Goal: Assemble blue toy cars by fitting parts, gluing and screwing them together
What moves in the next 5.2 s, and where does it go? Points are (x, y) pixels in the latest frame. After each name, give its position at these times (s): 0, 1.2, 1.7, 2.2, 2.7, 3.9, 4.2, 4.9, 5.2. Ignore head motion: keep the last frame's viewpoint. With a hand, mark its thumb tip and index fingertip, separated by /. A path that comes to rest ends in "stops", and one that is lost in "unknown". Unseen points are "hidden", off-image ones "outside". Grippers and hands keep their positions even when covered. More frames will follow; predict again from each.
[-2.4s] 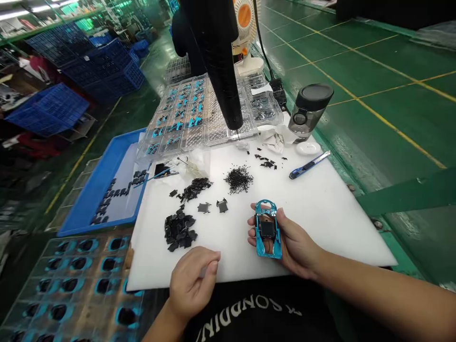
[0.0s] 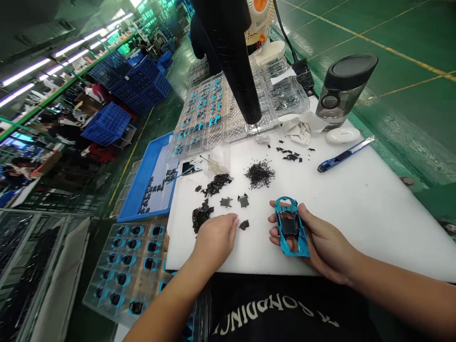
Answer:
blue toy car body shell: (291, 227) (288, 237) (287, 237) (297, 252) (294, 250) (287, 248) stops
small black plastic car part: (244, 225) (281, 215) (279, 215) (284, 226) (281, 226) stops
small white glue bottle: hidden hidden hidden hidden (197, 168) (253, 216) (262, 221) stops
left hand: (237, 220)/(240, 218) (274, 213)/(274, 213) (275, 211)/(277, 210) (251, 212)/(257, 212) (203, 166)/(201, 166) (267, 227)/(256, 211) (274, 229)/(265, 212) (276, 230)/(268, 213) (277, 232)/(269, 215)
right hand: (293, 203)/(274, 204) (280, 227)/(273, 223) (281, 227)/(271, 220) (280, 217)/(271, 216) (277, 220)/(270, 219) (274, 222)/(270, 226) stops

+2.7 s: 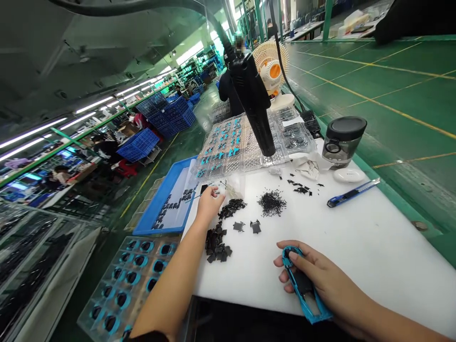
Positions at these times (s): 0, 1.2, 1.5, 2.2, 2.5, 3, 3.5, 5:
small white glue bottle: (215, 192) (266, 240) (274, 247) (274, 247) (276, 249) (276, 249) (258, 252) (263, 256)
left hand: (220, 191)/(218, 191) (278, 252)/(268, 236) (285, 256)/(276, 239) (286, 257)/(279, 240) (287, 259)/(280, 241) (287, 259)/(280, 241) (270, 262)/(260, 243) (276, 267)/(269, 249)
right hand: (288, 249)/(280, 248) (285, 252)/(280, 256) (285, 251)/(281, 257) (287, 254)/(281, 258) (287, 254)/(281, 258) stops

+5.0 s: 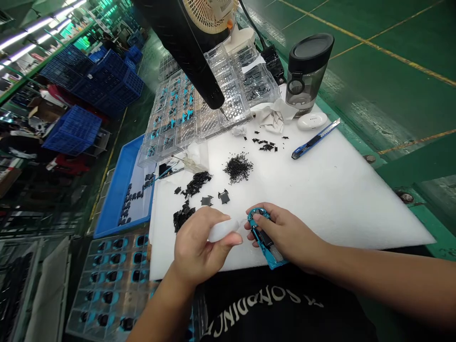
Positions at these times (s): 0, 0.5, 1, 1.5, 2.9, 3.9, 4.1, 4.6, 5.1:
small white glue bottle: (222, 230) (179, 241) (150, 202) (158, 160) (201, 210) (206, 220) (203, 222) (202, 223) (130, 195)
thin metal applicator needle: (179, 160) (179, 160) (179, 160) (178, 158) (242, 207) (238, 214) (237, 214) (237, 215) (169, 179)
left hand: (238, 238)/(229, 220) (189, 238)/(182, 232) (163, 193)/(151, 193) (172, 153)/(173, 157) (225, 197)/(224, 197) (224, 210)/(226, 207) (224, 211)/(225, 208) (224, 211)/(226, 208) (151, 176)/(152, 176)

